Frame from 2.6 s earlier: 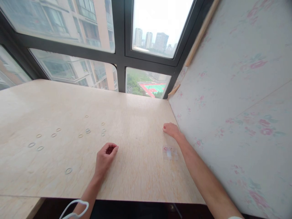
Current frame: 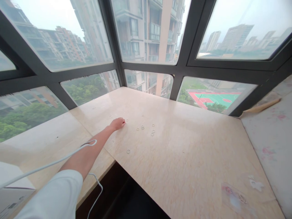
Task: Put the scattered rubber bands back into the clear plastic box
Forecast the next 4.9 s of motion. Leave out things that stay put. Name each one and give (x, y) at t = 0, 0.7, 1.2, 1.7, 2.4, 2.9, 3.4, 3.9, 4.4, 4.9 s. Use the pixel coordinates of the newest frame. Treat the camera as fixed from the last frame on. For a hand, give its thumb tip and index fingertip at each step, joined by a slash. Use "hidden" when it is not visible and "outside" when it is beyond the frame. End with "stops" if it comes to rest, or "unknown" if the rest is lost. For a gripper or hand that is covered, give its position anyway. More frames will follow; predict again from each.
dark reddish rubber band: (125, 124) (136, 125) (193, 143) (263, 198) hidden hidden hidden hidden hidden hidden
yellow-brown rubber band: (138, 129) (138, 129) (138, 129) (138, 129) (138, 129) (138, 129) (138, 129) (138, 130) (144, 134) (236, 191)
left hand: (124, 124)/(125, 126) (136, 124)/(135, 125) (185, 143)/(183, 139) (245, 190)/(254, 197) (192, 167)/(196, 168) (142, 159)/(146, 155) (126, 140)/(127, 139) (124, 138)/(126, 137) stops

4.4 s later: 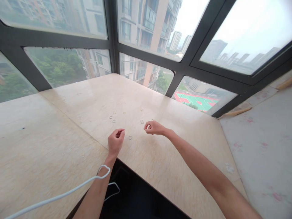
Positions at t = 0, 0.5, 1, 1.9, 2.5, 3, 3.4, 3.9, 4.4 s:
yellow-brown rubber band: (146, 129) (229, 177) (225, 184) hidden hidden hidden hidden hidden hidden
yellow-brown rubber band: (152, 120) (152, 120) (152, 120) (152, 120) (154, 122) (194, 140) (220, 178) hidden hidden
left hand: (124, 131)/(124, 130) (127, 132)/(125, 130) (128, 133)/(126, 130) (152, 121)/(153, 121) (154, 122)/(154, 122) (197, 140)/(194, 140) (221, 179)/(220, 180) (197, 159)/(198, 161) (178, 153)/(180, 156)
right hand: (148, 132)/(146, 132) (228, 173)/(227, 173) (227, 185)/(224, 185) (218, 200)/(213, 198) (218, 200)/(212, 198) (220, 198)/(213, 196) (221, 198)/(213, 196) (221, 198)/(215, 198) (171, 135)/(169, 132)

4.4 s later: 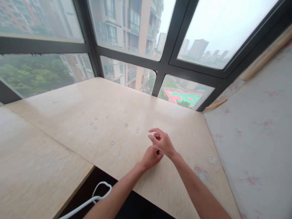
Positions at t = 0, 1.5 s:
yellow rubber band: (125, 112) (131, 117)
right hand: (150, 135)/(149, 133) (133, 120)/(131, 119)

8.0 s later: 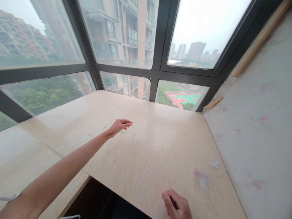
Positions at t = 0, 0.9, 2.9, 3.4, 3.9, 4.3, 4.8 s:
yellow rubber band: (131, 124) (204, 176) hidden hidden hidden hidden hidden
yellow rubber band: (105, 127) (105, 127) (106, 127) (110, 130) (140, 141) (185, 176) (211, 186)
left hand: (132, 125)/(132, 124) (203, 177)/(206, 179) unknown

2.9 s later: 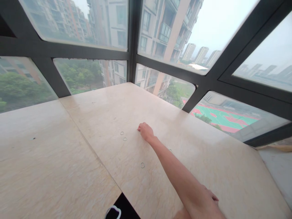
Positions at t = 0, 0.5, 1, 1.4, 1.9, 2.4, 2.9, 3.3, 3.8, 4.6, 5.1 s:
yellow rubber band: (138, 129) (147, 137) (205, 179) outside outside hidden hidden hidden hidden hidden hidden
green rubber band: (142, 165) (142, 165) (142, 165) (142, 165) (142, 165) (142, 165) (142, 165) (142, 165) (142, 165) (165, 177) outside
right hand: (139, 129)/(138, 130) (148, 133)/(147, 135) (210, 183)/(206, 174) outside outside outside outside outside outside outside outside

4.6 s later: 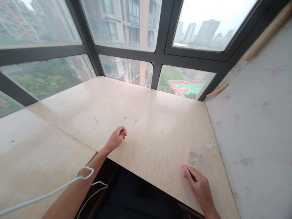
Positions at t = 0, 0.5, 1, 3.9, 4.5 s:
green rubber band: (125, 134) (181, 149) (202, 159) hidden hidden
green rubber band: (135, 122) (135, 122) (135, 122) (141, 126) (184, 149)
left hand: (126, 131)/(125, 134) (180, 146)/(180, 150) (200, 156)/(201, 159) (163, 147)/(167, 148) (165, 144)/(169, 145)
right hand: (185, 170)/(182, 168) (187, 167)/(182, 167) (188, 168)/(185, 174) (141, 126)/(141, 126) (187, 147)/(186, 147)

